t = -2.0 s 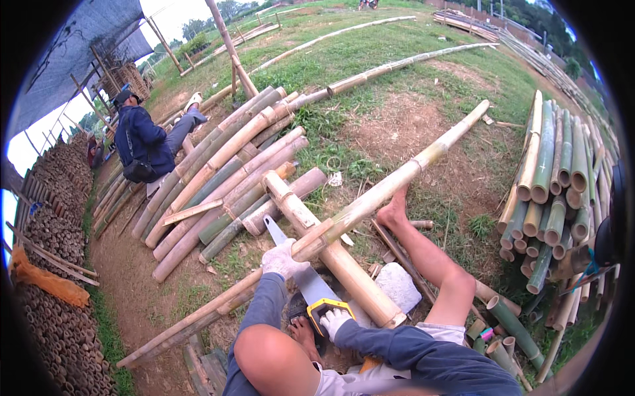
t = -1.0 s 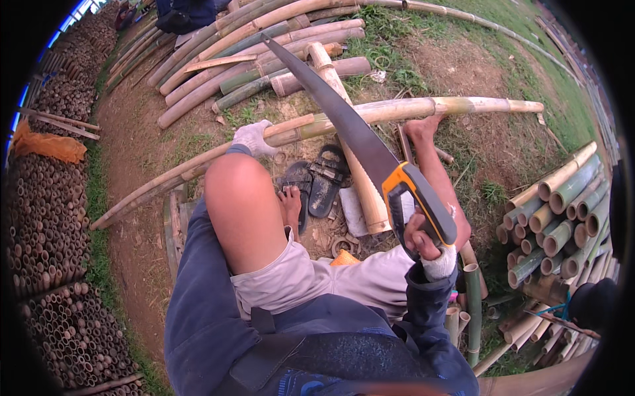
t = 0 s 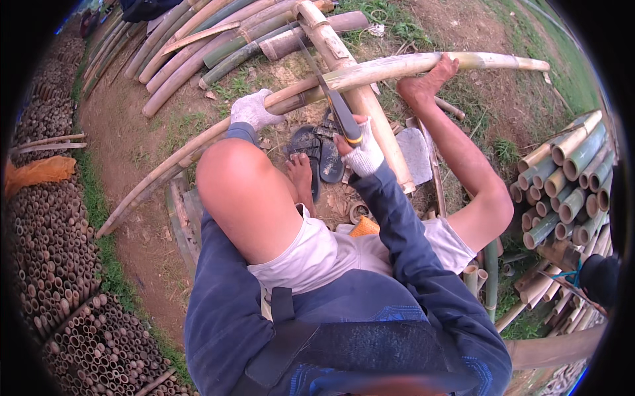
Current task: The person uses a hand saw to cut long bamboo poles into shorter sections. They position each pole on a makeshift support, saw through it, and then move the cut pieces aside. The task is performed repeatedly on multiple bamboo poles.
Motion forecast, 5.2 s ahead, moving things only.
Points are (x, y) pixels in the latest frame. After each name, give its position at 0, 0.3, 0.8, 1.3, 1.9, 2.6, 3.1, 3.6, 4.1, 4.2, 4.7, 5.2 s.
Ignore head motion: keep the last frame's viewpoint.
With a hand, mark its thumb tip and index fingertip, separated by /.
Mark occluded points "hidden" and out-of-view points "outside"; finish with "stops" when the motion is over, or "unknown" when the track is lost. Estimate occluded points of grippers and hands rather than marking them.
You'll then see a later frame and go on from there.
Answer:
hand saw with yellow-black handle: (330, 96) (346, 144) (327, 89) (355, 159) (344, 153) (340, 118) (355, 156) (360, 170) (347, 138) (363, 177) (354, 153) (335, 105)
pale yellow-green bamboo pole: (407, 65) (405, 64) (409, 64) (403, 63) (420, 58) (401, 58) (394, 59) (394, 59) (394, 58) (392, 58) (394, 58) (398, 56)
weathered green-brown bamboo section: (184, 163) (187, 160) (193, 149) (192, 147) (197, 144) (190, 151) stops
thin split bamboo strip: (193, 145) (196, 145) (198, 132) (179, 146) stops
left hand: (283, 121)/(271, 99) (284, 120)/(271, 99) (286, 90)/(269, 69) (305, 109)/(293, 87) (303, 108)/(291, 85) (306, 106)/(295, 87) (304, 104)/(294, 82) (306, 107)/(296, 87) (305, 103)/(295, 80) (305, 105)/(295, 81) (304, 103)/(294, 81) (306, 103)/(297, 87)
right hand: (335, 141)/(344, 120) (355, 192)/(358, 175) (332, 134)/(339, 109) (363, 209)/(369, 176) (345, 216)/(355, 181) (353, 172)/(358, 142) (367, 206)/(374, 180) (374, 221)/(379, 194) (366, 201)/(370, 172) (378, 225)/(382, 199) (372, 205)/(377, 179) (351, 165)/(356, 140)

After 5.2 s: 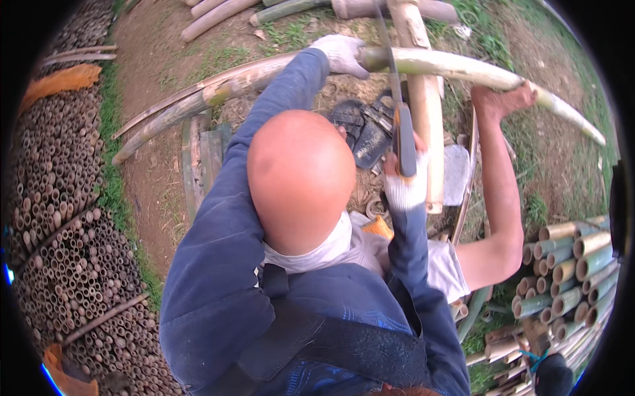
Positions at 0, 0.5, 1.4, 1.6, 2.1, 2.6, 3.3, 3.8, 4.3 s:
hand saw with yellow-black handle: (397, 94) (394, 55) (404, 164) (393, 61) (396, 90) (402, 137) (394, 82) (402, 137) (403, 176)
weathered green-brown bamboo section: (218, 92) (219, 92) (221, 93) (219, 92) (220, 93) (218, 93) (248, 83) (303, 75) (298, 76)
left hand: (365, 78)/(360, 56) (369, 80)/(367, 58) (365, 76)/(360, 55) (365, 78)/(360, 55) (366, 77)/(361, 55) (365, 77)/(360, 56) (364, 82)/(361, 59) (375, 82)/(371, 71) (374, 78)/(376, 69)
right hand: (389, 164)/(405, 141) (408, 158)/(423, 139) (395, 219)/(414, 194) (391, 117)/(401, 94) (393, 141)/(408, 120) (397, 195)/(412, 171) (392, 140)/(406, 113) (398, 195)/(414, 168) (392, 230)/(414, 203)

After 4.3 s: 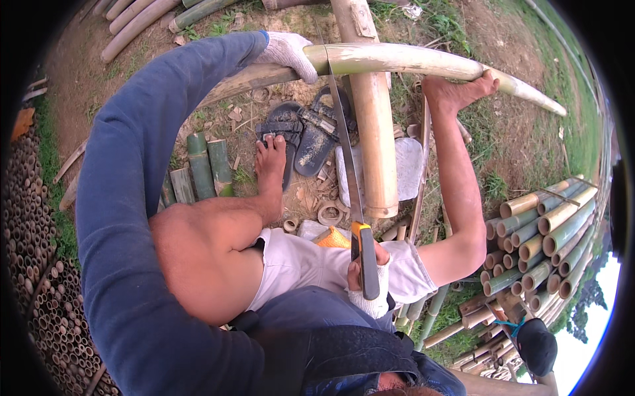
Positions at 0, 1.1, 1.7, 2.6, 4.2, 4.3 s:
hand saw with yellow-black handle: (354, 198) (352, 178) (350, 182) (398, 269) stops
pale yellow-green bamboo pole: (437, 61) (454, 67) (457, 67) (430, 294) stops
weathered green-brown bamboo section: (223, 90) (223, 85) (212, 92) (138, 174) (215, 287) (220, 287)
left hand: (311, 80)/(313, 66) (310, 80)/(310, 66) (303, 83)/(306, 67) (306, 151)/(308, 103) (207, 312)/(208, 293) (213, 314)/(215, 298)
right hand: (349, 248)/(369, 223) (348, 226)/(358, 206) (343, 230)/(356, 205) (380, 94)/(367, 78) (188, 92)/(202, 86) (185, 113)/(196, 106)

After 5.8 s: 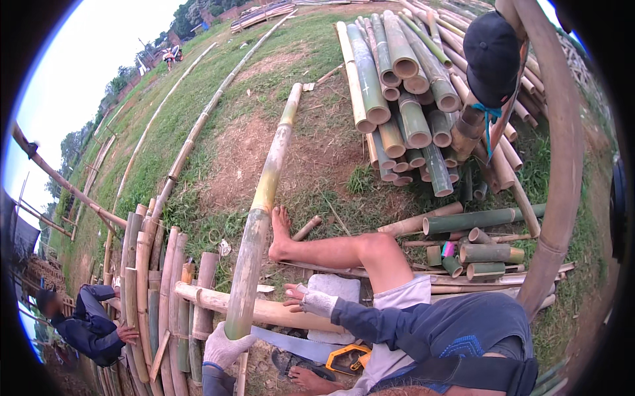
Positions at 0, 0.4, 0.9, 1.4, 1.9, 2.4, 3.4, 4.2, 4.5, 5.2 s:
pale yellow-green bamboo pole: (262, 208) (310, 218) (331, 162) (406, 64) (473, 92) (435, 36) hidden hidden hidden hidden
left hand: (254, 336)/(238, 331) (305, 384)/(278, 368) (331, 393)/(303, 362) (376, 134)/(345, 117) (408, 143)/(423, 140) (274, 293)/(269, 275) (234, 311)/(221, 302) (242, 302)/(235, 292) (223, 296)/(217, 289) (228, 291)/(225, 290)
right hand: (283, 291)/(280, 288) (288, 298)/(264, 296) (302, 289)/(285, 265) (403, 51)/(376, 59) (438, 160)/(481, 144) (425, 83)/(430, 53) (352, 343)/(343, 334) (412, 185)/(370, 142) (307, 240)/(297, 232) (266, 214)/(256, 205)

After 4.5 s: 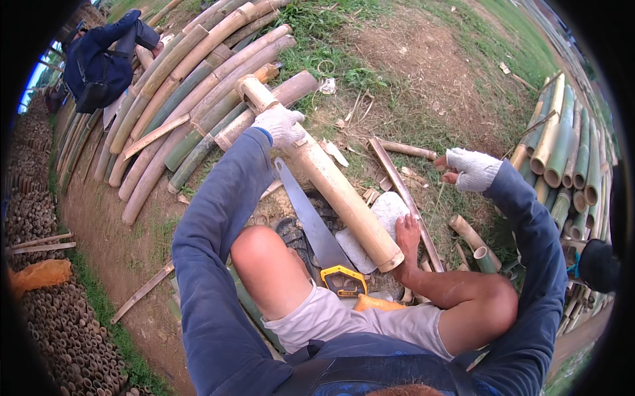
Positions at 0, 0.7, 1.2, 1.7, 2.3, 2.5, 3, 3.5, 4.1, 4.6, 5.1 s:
long green bamboo pole with pale rings: hidden hidden hidden hidden outside outside outside outside outside (458, 4) (456, 11)
left hand: (301, 134)/(297, 121) (306, 132)/(303, 128) (298, 145)/(301, 136) (316, 118)/(312, 117) outside outside (356, 2)/outside (396, 40)/(383, 29) (385, 38)/(370, 28) (413, 56)/(401, 42) (387, 96)/(372, 79)
right hand: (446, 182)/(440, 164) (390, 103)/(390, 87) (391, 48)/(401, 42) (387, 51)/(396, 45) (383, 53)/(393, 48) (382, 53)/(391, 47) (381, 52)/(391, 45) (448, 104)/(460, 101) (456, 108)/(467, 106) (465, 102)/(475, 102) (444, 155)/(455, 140)

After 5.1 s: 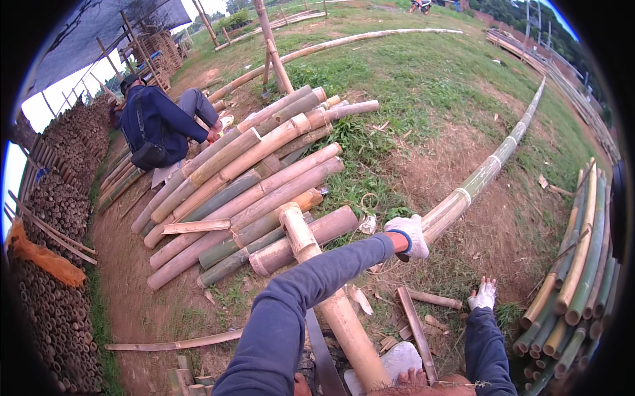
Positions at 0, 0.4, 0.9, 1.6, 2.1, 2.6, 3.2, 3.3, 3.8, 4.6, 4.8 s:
hand saw with yellow-black handle: (325, 366) (325, 366) (325, 366) (339, 361) (340, 360) (340, 372) (340, 356) (321, 338) (313, 325) (329, 389) (296, 319)
long green bamboo pole with pale rings: (504, 150) (460, 208) (415, 261) (426, 247) (429, 237) (430, 236) (435, 231) (437, 236) (430, 238) (401, 242) (379, 253)
left hand: (422, 253)/(411, 228) (271, 332)/(270, 297) (249, 321)/(243, 304) (248, 298)/(247, 291) (248, 299)/(244, 287) (256, 315)/(246, 282) (273, 311)/(269, 288) (274, 316)/(270, 294) (281, 323)/(269, 300) (274, 318)/(265, 299) (273, 317)/(263, 296)
right hand: (473, 293)/(486, 277) (460, 330)/(471, 320) unknown

